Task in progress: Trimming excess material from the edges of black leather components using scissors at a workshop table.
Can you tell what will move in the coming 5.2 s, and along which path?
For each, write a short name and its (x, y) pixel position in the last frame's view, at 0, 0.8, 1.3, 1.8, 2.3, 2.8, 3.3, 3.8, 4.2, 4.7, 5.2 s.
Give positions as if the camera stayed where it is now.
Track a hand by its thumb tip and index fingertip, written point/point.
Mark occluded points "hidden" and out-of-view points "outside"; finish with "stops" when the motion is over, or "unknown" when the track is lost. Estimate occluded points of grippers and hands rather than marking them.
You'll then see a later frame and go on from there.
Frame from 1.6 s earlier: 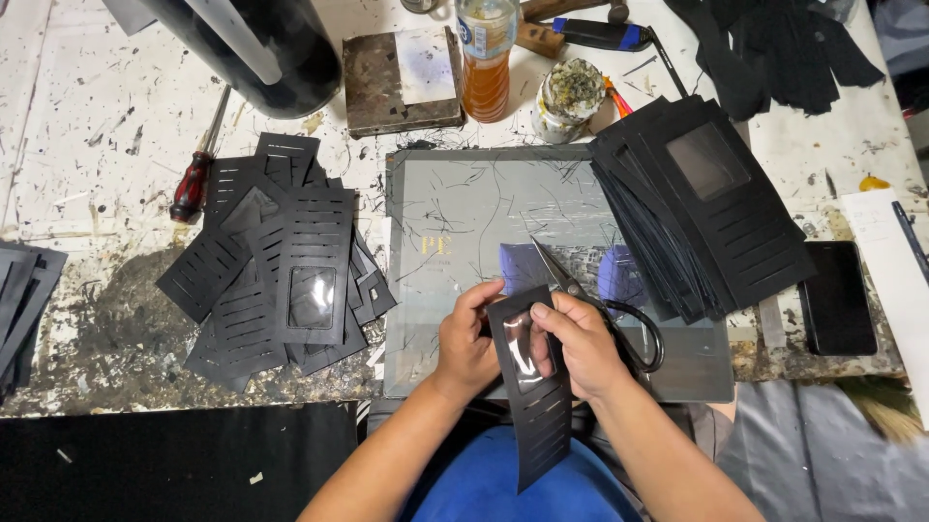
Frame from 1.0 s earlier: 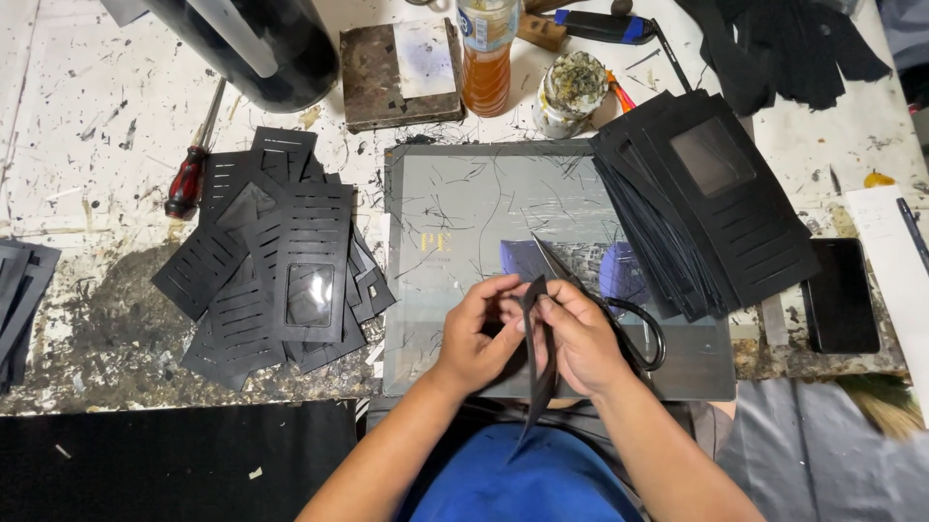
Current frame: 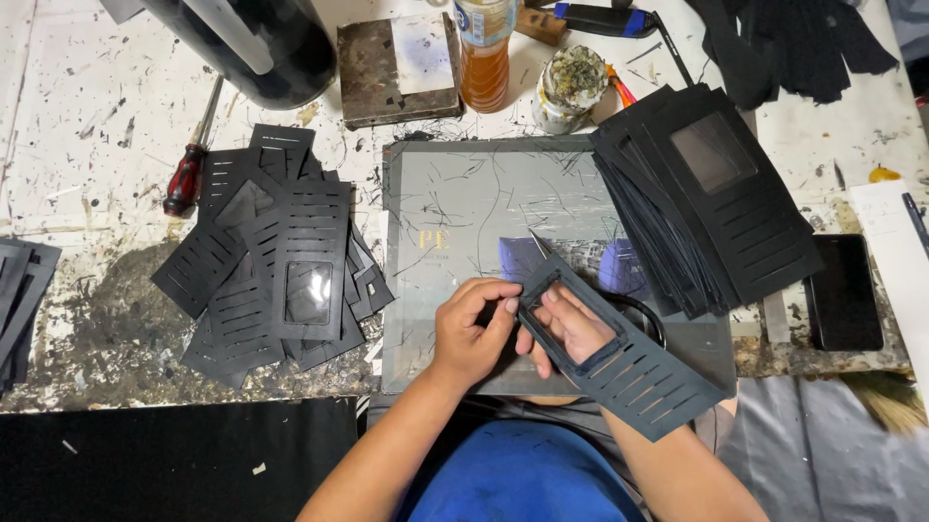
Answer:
black leather card-slot panel with clear window: (613, 355) (524, 376) (528, 373) (530, 378) (532, 381) (526, 373) (530, 382) stops
left hand: (511, 299)/(516, 290) (482, 315)/(509, 279) (500, 307)/(494, 271) (510, 309)/(490, 282) (522, 318)/(493, 293) (512, 312)/(480, 268) (511, 317)/(494, 294) (510, 313)/(488, 280) (513, 320)/(496, 296) (512, 314)/(491, 287) (508, 317)/(492, 288)
right hand: (551, 291)/(526, 295) (535, 294)/(538, 266) (539, 293)/(537, 261) (532, 298)/(532, 271) (530, 302)/(530, 275) (535, 301)/(536, 274) (528, 305)/(529, 279) (533, 302)/(535, 276) (527, 307)/(528, 283) stops

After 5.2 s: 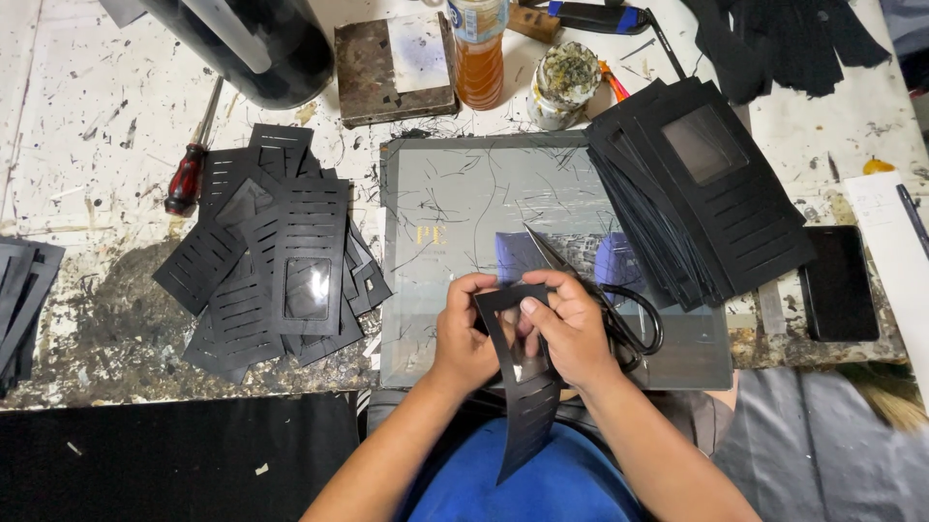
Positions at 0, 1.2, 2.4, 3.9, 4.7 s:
left hand: (505, 311)/(489, 282) (509, 318)/(494, 283) (510, 311)/(487, 265) (520, 307)/(507, 335) (512, 302)/(515, 307)

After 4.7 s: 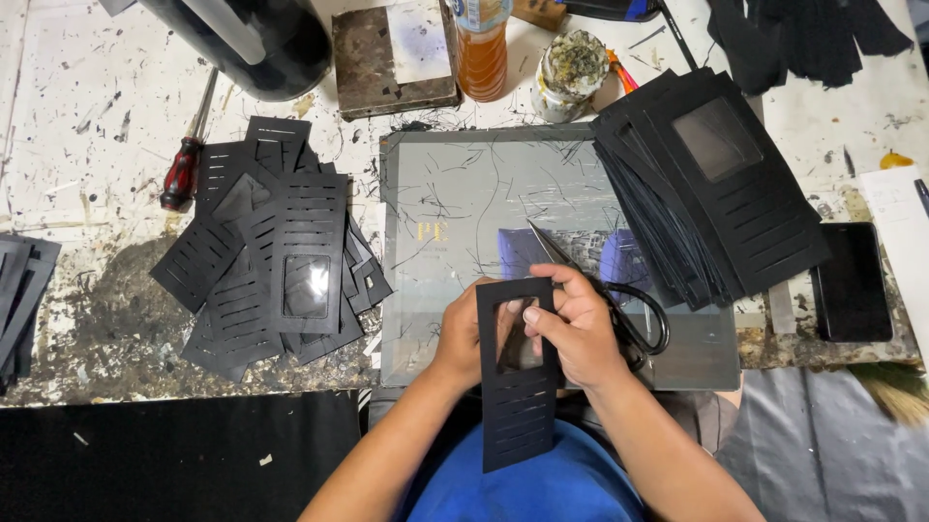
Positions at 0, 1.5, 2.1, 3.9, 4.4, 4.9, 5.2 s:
black leather card-slot panel with clear window: (518, 373) (524, 378) (521, 378) (517, 356) (538, 331) (513, 356) (516, 349)
left hand: (514, 299)/(518, 303) (506, 296)/(505, 302) (495, 310)/(491, 306) (282, 58)/(281, 12) unknown
right hand: (526, 311)/(534, 267) (532, 293)/(528, 282) (535, 291)/(531, 279) (550, 276)/(552, 256) (554, 277)/(555, 251) (532, 284)/(533, 266) (537, 283)/(536, 263)

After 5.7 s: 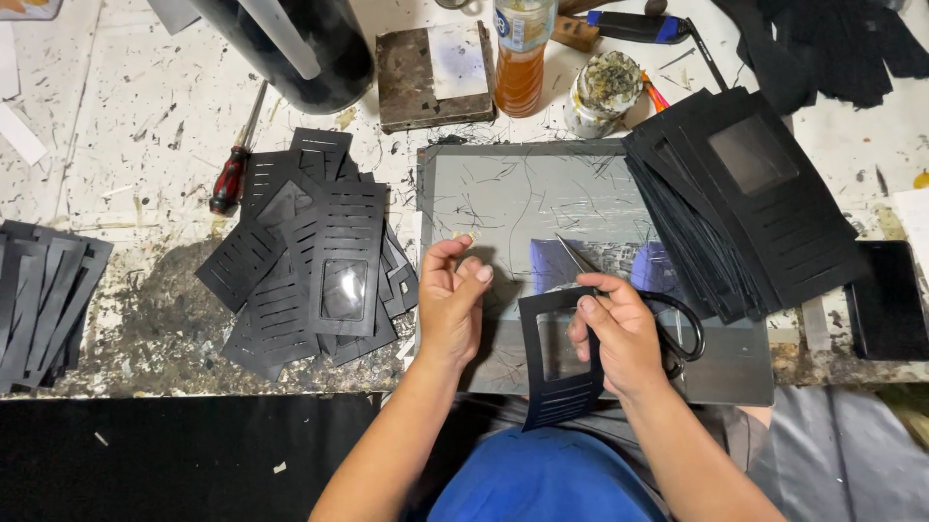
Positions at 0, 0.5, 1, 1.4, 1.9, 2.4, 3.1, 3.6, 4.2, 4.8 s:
black leather card-slot panel with clear window: (560, 365) (561, 365) (562, 383) (608, 390) (609, 404) (619, 397) (608, 398) (612, 405) (599, 380) (601, 414)
left hand: (489, 275)/(457, 251) (555, 339)/(538, 278) (554, 347)/(551, 313) (616, 358)/(593, 296) (566, 308)/(571, 329) (595, 336)/(594, 316) (572, 339)/(567, 338) (580, 339)/(572, 313) (567, 330)/(537, 327) (571, 343)/(550, 310)
right hand: (585, 300)/(584, 278) (588, 300)/(584, 279) (571, 397)/(581, 315) (625, 351)/(597, 320) (615, 363)/(596, 336) (619, 354)/(604, 344) (610, 383)/(595, 352) (616, 374)/(600, 351) (628, 350)/(614, 306) (616, 351)/(613, 353)

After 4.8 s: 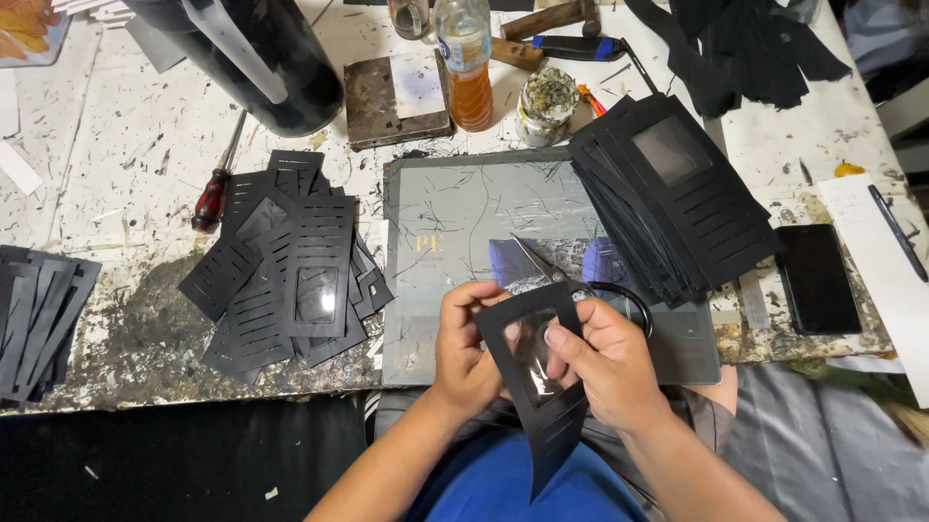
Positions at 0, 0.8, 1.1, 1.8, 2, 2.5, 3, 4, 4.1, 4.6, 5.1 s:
black leather card-slot panel with clear window: (540, 389) (534, 392) (533, 392) (529, 318) (526, 340) (544, 391) (542, 386) (543, 389) (544, 389) (528, 408) (543, 411)
left hand: (511, 325)/(490, 295) (503, 324)/(506, 336) (498, 329)/(502, 331) (517, 346)/(529, 298) (495, 330)/(518, 304) (508, 321)/(493, 287) (505, 321)/(504, 306) (507, 320)/(503, 306) (505, 324)/(501, 317) (508, 330)/(477, 327) (512, 336)/(490, 300)
right hand: (551, 329)/(551, 333) (546, 340)/(550, 342) (547, 339)/(551, 342) (522, 357)/(519, 329) (530, 346)/(546, 312) (538, 349)/(527, 323) (532, 355)/(520, 333) (537, 355)/(527, 329) (532, 360)/(528, 344) (536, 345)/(542, 342) (549, 332)/(562, 343)

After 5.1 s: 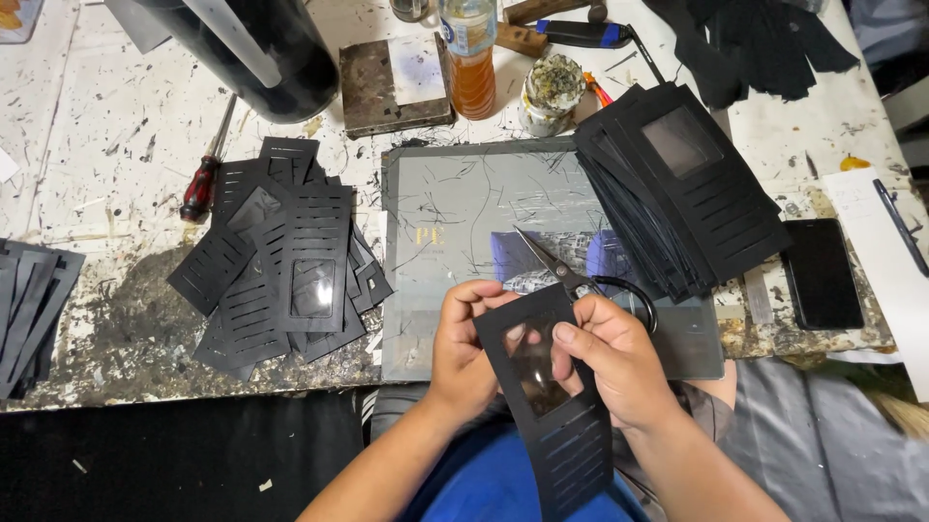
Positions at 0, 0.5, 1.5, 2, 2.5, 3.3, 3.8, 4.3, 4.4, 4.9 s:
black leather card-slot panel with clear window: (552, 406) (544, 403) (546, 405) (553, 404) (550, 406) (543, 389) (570, 411) (593, 292) (606, 295) (616, 292)
left hand: (519, 330)/(497, 294) (520, 329)/(489, 316) (521, 330)/(494, 299) (523, 333)/(491, 283) (518, 331)/(498, 301) (532, 326)/(540, 299) (519, 349)/(528, 352) (478, 298)/(490, 313) (490, 307)/(502, 322) (520, 314)/(511, 307)
right hand: (557, 327)/(570, 337) (556, 332)/(574, 340) (560, 333)/(578, 340) (566, 330)/(581, 340) (566, 334)/(581, 340) (567, 332)/(576, 342) (545, 349)/(543, 361) (562, 349)/(558, 303) (576, 331)/(566, 281) (579, 316)/(566, 297)

